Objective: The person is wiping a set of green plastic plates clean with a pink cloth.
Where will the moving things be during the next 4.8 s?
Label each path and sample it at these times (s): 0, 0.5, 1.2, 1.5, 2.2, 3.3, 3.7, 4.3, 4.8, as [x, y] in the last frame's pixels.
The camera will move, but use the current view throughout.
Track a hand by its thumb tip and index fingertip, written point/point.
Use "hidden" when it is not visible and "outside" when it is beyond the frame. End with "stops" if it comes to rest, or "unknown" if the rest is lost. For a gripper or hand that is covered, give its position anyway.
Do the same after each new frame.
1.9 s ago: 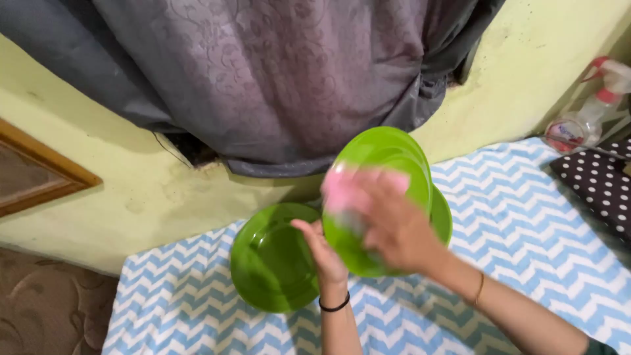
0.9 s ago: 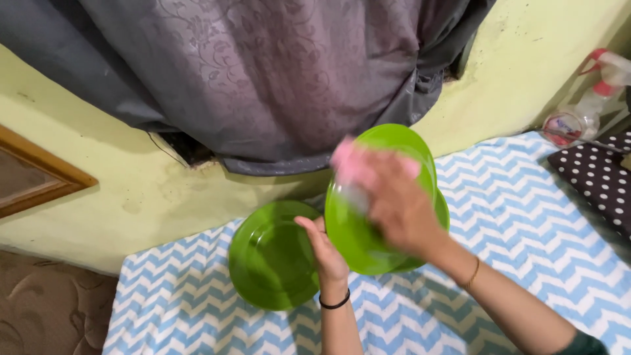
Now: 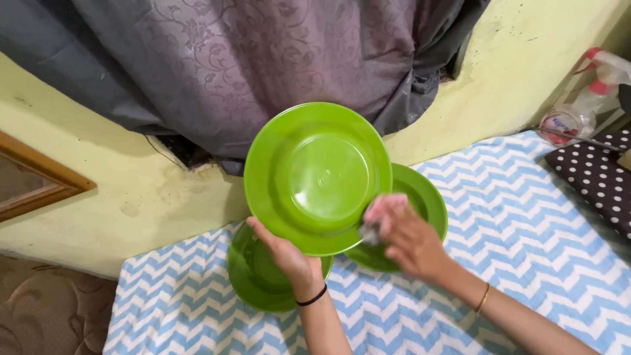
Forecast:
green plastic plate: [318, 178] [339, 179] [337, 186] [368, 201] [338, 184] [342, 186] [359, 187] [345, 187] [335, 188]
pink cloth: [383, 213] [407, 181] [399, 172] [364, 173] [406, 162] [408, 152] [342, 215] [414, 156] [381, 199]
left hand: [250, 224]/[266, 194] [266, 220]/[283, 194] [266, 219]/[286, 198] [298, 214]/[310, 214] [267, 218]/[286, 195] [268, 218]/[288, 197] [297, 215]/[322, 213] [272, 219]/[296, 197] [263, 215]/[286, 190]
right hand: [388, 248]/[379, 217] [394, 213]/[407, 167] [409, 207]/[402, 163] [367, 232]/[348, 175] [418, 188]/[400, 159] [423, 180]/[400, 151] [352, 277]/[334, 231] [426, 185]/[406, 158] [379, 260]/[371, 213]

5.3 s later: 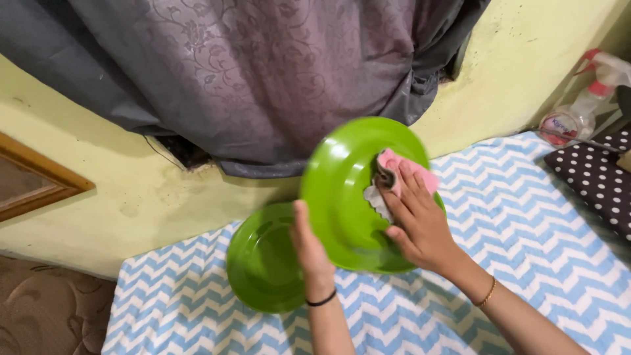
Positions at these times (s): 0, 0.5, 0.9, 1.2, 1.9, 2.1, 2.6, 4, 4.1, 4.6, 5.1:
green plastic plate: [367, 194] [372, 194] [372, 193] [365, 197] [374, 207] [375, 207] [368, 202] [337, 197] [347, 197] [352, 209] [387, 195]
pink cloth: [398, 180] [377, 208] [371, 223] [396, 191] [386, 164] [349, 204] [362, 158] [372, 179] [354, 206] [372, 245] [478, 168]
left hand: [294, 207]/[311, 195] [303, 208]/[325, 199] [304, 210]/[321, 205] [291, 210]/[315, 194] [322, 209]/[326, 242] [318, 207]/[337, 216] [312, 208]/[339, 214] [269, 218]/[290, 198] [278, 215]/[301, 198] [266, 222]/[295, 203] [290, 219]/[319, 200]
right hand: [387, 232]/[381, 187] [373, 258]/[371, 209] [366, 275]/[362, 223] [382, 243]/[377, 196] [385, 220]/[367, 171] [363, 245]/[347, 195] [357, 199]/[346, 159] [366, 225]/[358, 182] [347, 261]/[345, 204] [365, 266]/[370, 260] [446, 165]/[469, 178]

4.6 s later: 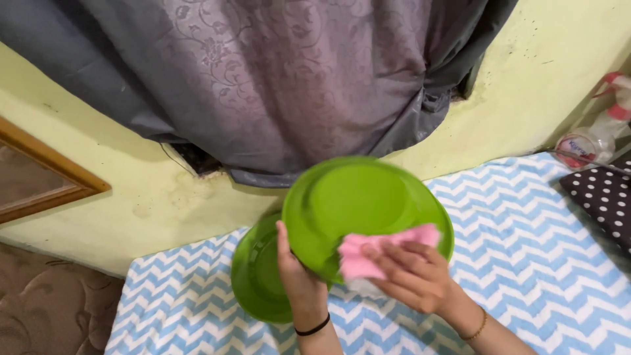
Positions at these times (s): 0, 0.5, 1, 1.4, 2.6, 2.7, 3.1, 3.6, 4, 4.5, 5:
green plastic plate: [362, 219] [397, 206] [391, 213] [368, 204] [369, 203] [383, 208] [322, 188] [334, 191] [336, 189] [328, 189] [388, 206]
pink cloth: [380, 255] [491, 185] [422, 175] [397, 185] [390, 182] [359, 208] [356, 234] [380, 205] [364, 227] [369, 224] [344, 172]
left hand: [276, 226]/[306, 210] [300, 225]/[330, 208] [325, 220]/[340, 207] [306, 220]/[325, 204] [300, 220]/[321, 201] [316, 220]/[332, 201] [271, 232]/[284, 205] [278, 230]/[293, 205] [285, 230]/[296, 205] [275, 233]/[289, 206] [313, 228]/[331, 210]
right hand: [372, 276]/[376, 271] [458, 181]/[482, 195] [390, 210]/[405, 173] [372, 232]/[378, 192] [366, 226]/[373, 185] [352, 250]/[352, 203] [355, 284]/[347, 229] [367, 249]/[363, 214] [361, 269]/[356, 221] [364, 274]/[356, 224] [332, 236]/[327, 177]

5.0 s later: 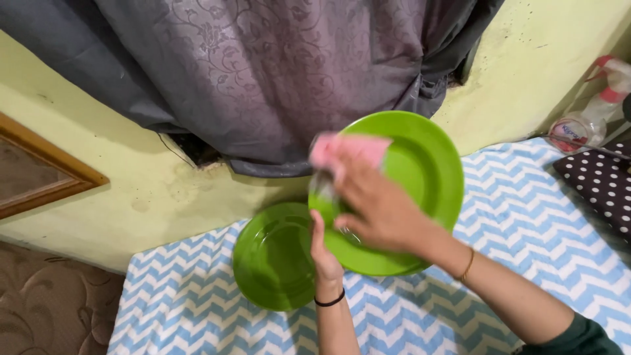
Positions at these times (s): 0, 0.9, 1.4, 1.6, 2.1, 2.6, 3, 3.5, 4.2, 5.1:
green plastic plate: [386, 193] [375, 191] [336, 188] [347, 197] [359, 209] [356, 216] [371, 234] [341, 203] [338, 198] [343, 208]
pink cloth: [343, 158] [381, 159] [430, 138] [431, 150] [411, 170] [407, 184] [411, 182] [404, 177] [405, 181] [410, 176]
left hand: [312, 218]/[329, 199] [306, 210]/[326, 190] [263, 220]/[283, 193] [275, 218]/[297, 194] [286, 214]/[310, 197] [288, 216]/[310, 201] [298, 220]/[319, 210] [269, 223]/[293, 199] [269, 229]/[288, 204] [270, 229]/[291, 210]
right hand: [332, 222]/[326, 164] [364, 201]/[369, 162] [415, 173]/[431, 121] [436, 157]/[446, 122] [463, 144]/[413, 164] [403, 176]/[414, 186] [411, 169]/[397, 163] [399, 171]/[390, 169] [401, 180]/[392, 176] [409, 167]/[397, 170]

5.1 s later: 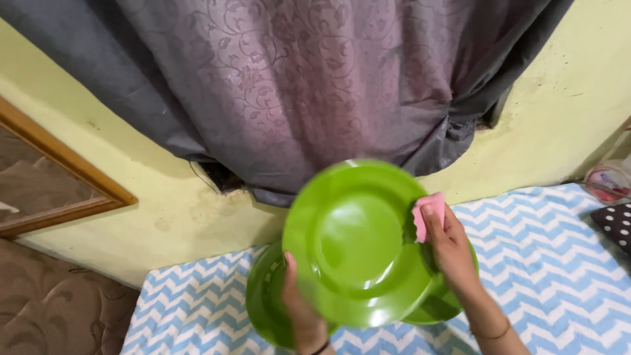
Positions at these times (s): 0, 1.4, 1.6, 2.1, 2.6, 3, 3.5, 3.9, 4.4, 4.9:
green plastic plate: [360, 243] [341, 219] [350, 231] [353, 202] [359, 230] [369, 235] [358, 245] [353, 239] [345, 200] [385, 255]
pink cloth: [429, 216] [406, 237] [419, 223] [421, 225] [422, 214] [429, 215] [423, 216] [421, 220] [398, 250] [441, 214]
left hand: [286, 259]/[308, 240] [283, 268]/[296, 242] [280, 265]/[298, 241] [314, 253]/[277, 237] [294, 244]/[301, 239] [303, 239]/[317, 243] [289, 244]/[301, 241] [286, 245]/[293, 246] [305, 242]/[306, 231] [319, 241]/[326, 237]
right hand: [428, 207]/[415, 208] [407, 229]/[395, 227] [423, 215]/[409, 212] [428, 207]/[411, 210] [416, 210]/[409, 203] [421, 209]/[415, 204] [416, 209]/[405, 209] [428, 208]/[415, 207] [405, 240]/[396, 229] [437, 205]/[428, 211]

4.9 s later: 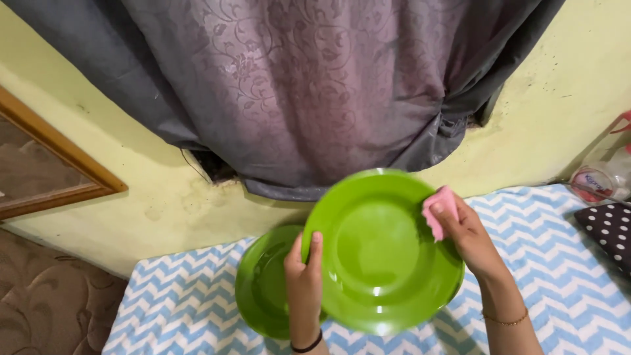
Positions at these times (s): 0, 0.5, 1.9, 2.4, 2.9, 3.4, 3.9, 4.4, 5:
green plastic plate: [383, 250] [370, 233] [364, 219] [377, 255] [338, 202] [375, 234] [352, 201] [370, 228] [382, 224]
pink cloth: [440, 211] [437, 212] [434, 212] [434, 213] [390, 254] [446, 206] [421, 226] [446, 210] [446, 208]
left hand: [317, 235]/[323, 231] [303, 234]/[311, 232] [296, 233]/[308, 231] [314, 239]/[320, 249] [284, 240]/[290, 227] [303, 233]/[319, 244] [291, 240]/[295, 227] [299, 236]/[320, 239] [320, 231]/[319, 215]
right hand: [436, 202]/[427, 207] [434, 208]/[425, 207] [430, 206]/[420, 201] [430, 207]/[420, 210] [392, 240]/[378, 239] [442, 199]/[430, 200] [423, 216]/[408, 222] [444, 201]/[430, 203] [444, 199]/[428, 199]

